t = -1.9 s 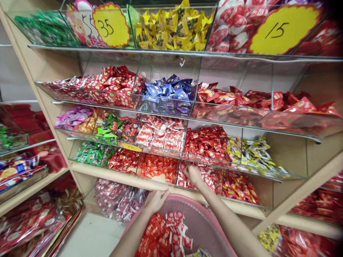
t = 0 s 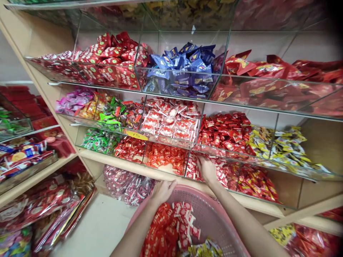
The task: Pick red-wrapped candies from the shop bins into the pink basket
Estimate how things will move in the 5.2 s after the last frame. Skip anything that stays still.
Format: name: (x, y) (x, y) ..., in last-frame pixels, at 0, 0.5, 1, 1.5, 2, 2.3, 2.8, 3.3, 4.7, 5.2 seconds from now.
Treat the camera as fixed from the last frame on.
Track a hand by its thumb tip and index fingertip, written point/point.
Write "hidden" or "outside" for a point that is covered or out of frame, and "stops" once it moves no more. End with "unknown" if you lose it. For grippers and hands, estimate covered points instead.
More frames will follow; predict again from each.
pink plastic basket: (183, 234) (184, 232) (184, 229) (186, 227) (190, 237) (187, 238) (190, 238) (189, 234) stops
bunch of red-and-white candies: (199, 163) (194, 194) hidden hidden hidden hidden hidden hidden hidden hidden
bunch of red-and-white candies: hidden hidden hidden (213, 171) (213, 173) (186, 199) hidden hidden hidden hidden
right hand: (198, 159)/(197, 157) (200, 193)/(198, 195) (197, 202)/(197, 204) (208, 170)/(212, 167) (210, 173)/(212, 168) (190, 203)/(187, 197) (210, 179)/(209, 178) (216, 173)/(218, 171) unknown

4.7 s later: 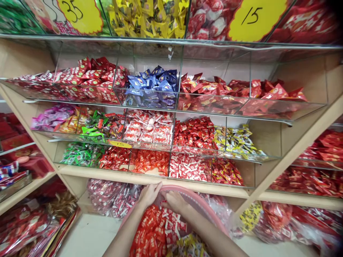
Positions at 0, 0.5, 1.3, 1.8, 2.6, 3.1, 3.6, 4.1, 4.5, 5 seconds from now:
bunch of red-and-white candies: hidden (196, 172) (197, 170) (169, 206) hidden hidden hidden hidden hidden hidden
bunch of red-and-white candies: hidden hidden hidden hidden hidden (195, 174) (195, 174) (176, 198) (169, 202) hidden

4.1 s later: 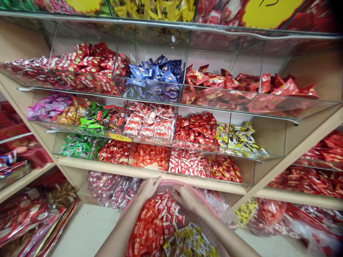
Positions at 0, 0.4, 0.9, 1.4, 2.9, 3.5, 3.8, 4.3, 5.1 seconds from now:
bunch of red-and-white candies: (175, 193) (168, 196) hidden hidden hidden hidden hidden hidden hidden
bunch of red-and-white candies: hidden hidden hidden (182, 167) (170, 195) hidden hidden hidden hidden
bunch of red-and-white candies: hidden hidden hidden hidden hidden hidden hidden (180, 168) (173, 186)
right hand: (175, 194)/(176, 198) (168, 197)/(169, 200) (169, 190)/(172, 194) (179, 169)/(183, 169) (167, 193)/(171, 194) (179, 171)/(178, 175) (179, 168)/(180, 172) (177, 170)/(179, 173) (177, 182)/(178, 186)

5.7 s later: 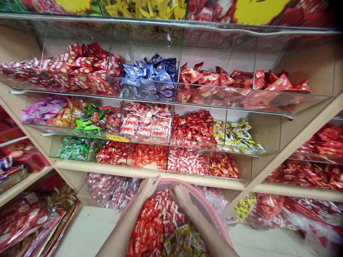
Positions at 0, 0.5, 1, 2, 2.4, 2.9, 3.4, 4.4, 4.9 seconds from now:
bunch of red-and-white candies: hidden hidden (200, 167) (168, 187) (161, 191) hidden hidden hidden hidden
right hand: (173, 190)/(172, 191) (171, 178)/(172, 183) (201, 168)/(200, 168) (168, 188)/(171, 193) (164, 193)/(166, 197) (164, 191)/(166, 198) (164, 186)/(165, 195) unknown

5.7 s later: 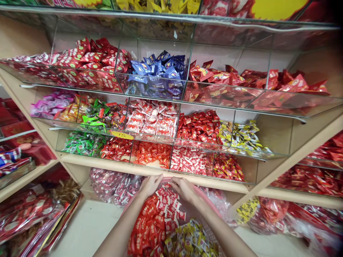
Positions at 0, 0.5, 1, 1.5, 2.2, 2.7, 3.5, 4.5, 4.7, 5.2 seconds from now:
bunch of red-and-white candies: hidden hidden hidden (189, 165) (176, 203) hidden hidden hidden hidden hidden
bunch of red-and-white candies: hidden hidden hidden hidden hidden hidden (197, 164) (171, 205) hidden hidden
right hand: (171, 183)/(172, 187) (171, 183)/(170, 185) (186, 165)/(189, 160) (186, 165)/(189, 160) (173, 207)/(174, 198) (175, 199)/(175, 184) (194, 163)/(198, 161) (170, 210)/(170, 203) (169, 201)/(171, 193) (197, 164)/(195, 159)

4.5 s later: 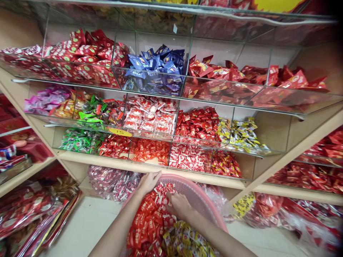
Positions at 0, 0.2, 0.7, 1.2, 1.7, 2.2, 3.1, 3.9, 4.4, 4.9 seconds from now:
bunch of red-and-white candies: hidden hidden hidden hidden (197, 157) (166, 197) hidden hidden hidden hidden
bunch of red-and-white candies: hidden hidden hidden hidden hidden hidden hidden (192, 161) (191, 162) (173, 187)
right hand: (168, 205)/(168, 199) (167, 197)/(169, 190) (195, 161)/(193, 156) (195, 161)/(194, 158) (196, 160)/(196, 157) (166, 201)/(166, 197) (165, 199)/(161, 198) (192, 160)/(192, 162) (188, 162)/(187, 165) (178, 194)/(174, 192)

